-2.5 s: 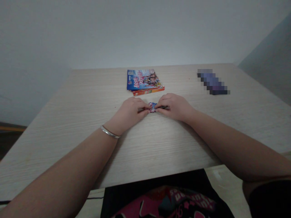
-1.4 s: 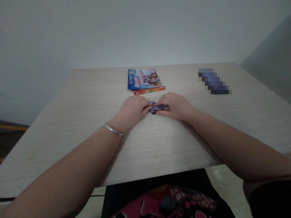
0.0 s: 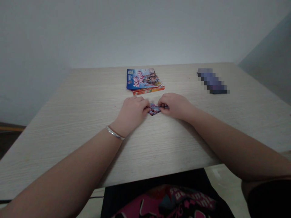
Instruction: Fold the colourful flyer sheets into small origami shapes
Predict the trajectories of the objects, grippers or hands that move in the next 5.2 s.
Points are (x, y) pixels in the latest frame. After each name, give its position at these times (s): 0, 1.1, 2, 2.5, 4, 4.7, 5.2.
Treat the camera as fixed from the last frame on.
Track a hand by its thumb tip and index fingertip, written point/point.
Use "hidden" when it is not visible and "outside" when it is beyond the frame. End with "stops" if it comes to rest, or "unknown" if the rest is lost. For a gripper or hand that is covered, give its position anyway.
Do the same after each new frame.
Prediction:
folded colourful flyer origami: (154, 109) (154, 107) (151, 105) (153, 108) (158, 108) stops
left hand: (149, 109)/(147, 110) (151, 106)/(150, 108) (153, 107)/(152, 100) (152, 105)/(150, 108) (155, 114)/(157, 105) (154, 120)/(160, 113) (153, 119)/(160, 112)
right hand: (160, 108)/(159, 108) (158, 105)/(158, 103) (155, 108)/(155, 107) (155, 109)/(155, 103) (159, 108)/(160, 109) (161, 104)/(162, 102) (159, 104)/(161, 103)

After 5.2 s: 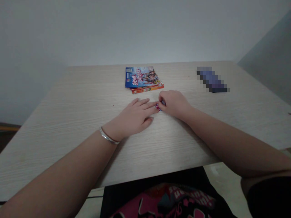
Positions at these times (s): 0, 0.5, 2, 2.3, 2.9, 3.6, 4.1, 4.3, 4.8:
left hand: (152, 118)/(159, 111) (152, 117)/(158, 110) (156, 120)/(160, 111) (155, 115)/(153, 112) (150, 108)/(148, 107) (149, 105)/(145, 108) (149, 105)/(145, 106) (148, 106)/(145, 106) (152, 109)/(148, 108)
right hand: (158, 102)/(160, 102) (172, 94)/(174, 95) (168, 93)/(169, 84) (168, 93)/(161, 92) (164, 105)/(155, 101) (159, 104)/(159, 106) (157, 104)/(156, 100) (156, 105)/(155, 105) (154, 105)/(156, 105)

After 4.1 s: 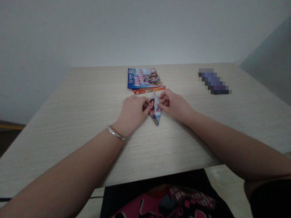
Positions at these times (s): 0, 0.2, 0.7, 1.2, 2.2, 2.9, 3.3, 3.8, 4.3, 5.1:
left hand: (151, 106)/(147, 107) (150, 108)/(147, 107) (154, 110)/(150, 109) (155, 112)/(154, 105) (153, 117)/(153, 110) (154, 113)/(151, 109) (150, 104)/(150, 103) (151, 111)/(153, 110) (150, 112)/(157, 110) (153, 116)/(155, 113)
right hand: (159, 106)/(158, 101) (158, 106)/(157, 106) (156, 106)/(158, 106) (158, 106)/(155, 105) (166, 109)/(159, 108) (160, 108)/(158, 108) (159, 106)/(155, 104) (160, 106)/(158, 106) (161, 112)/(159, 111) (162, 112)/(158, 114)

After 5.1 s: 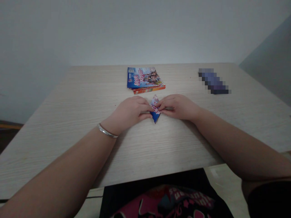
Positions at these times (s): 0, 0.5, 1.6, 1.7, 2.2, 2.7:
left hand: (152, 116)/(154, 112) (152, 117)/(153, 112) (152, 113)/(150, 95) (152, 113)/(151, 99) (153, 113)/(154, 108) (155, 114)/(154, 107)
right hand: (161, 112)/(157, 113) (161, 112)/(157, 113) (157, 104)/(158, 107) (157, 104)/(158, 106) (158, 103)/(160, 103) (157, 104)/(155, 99)

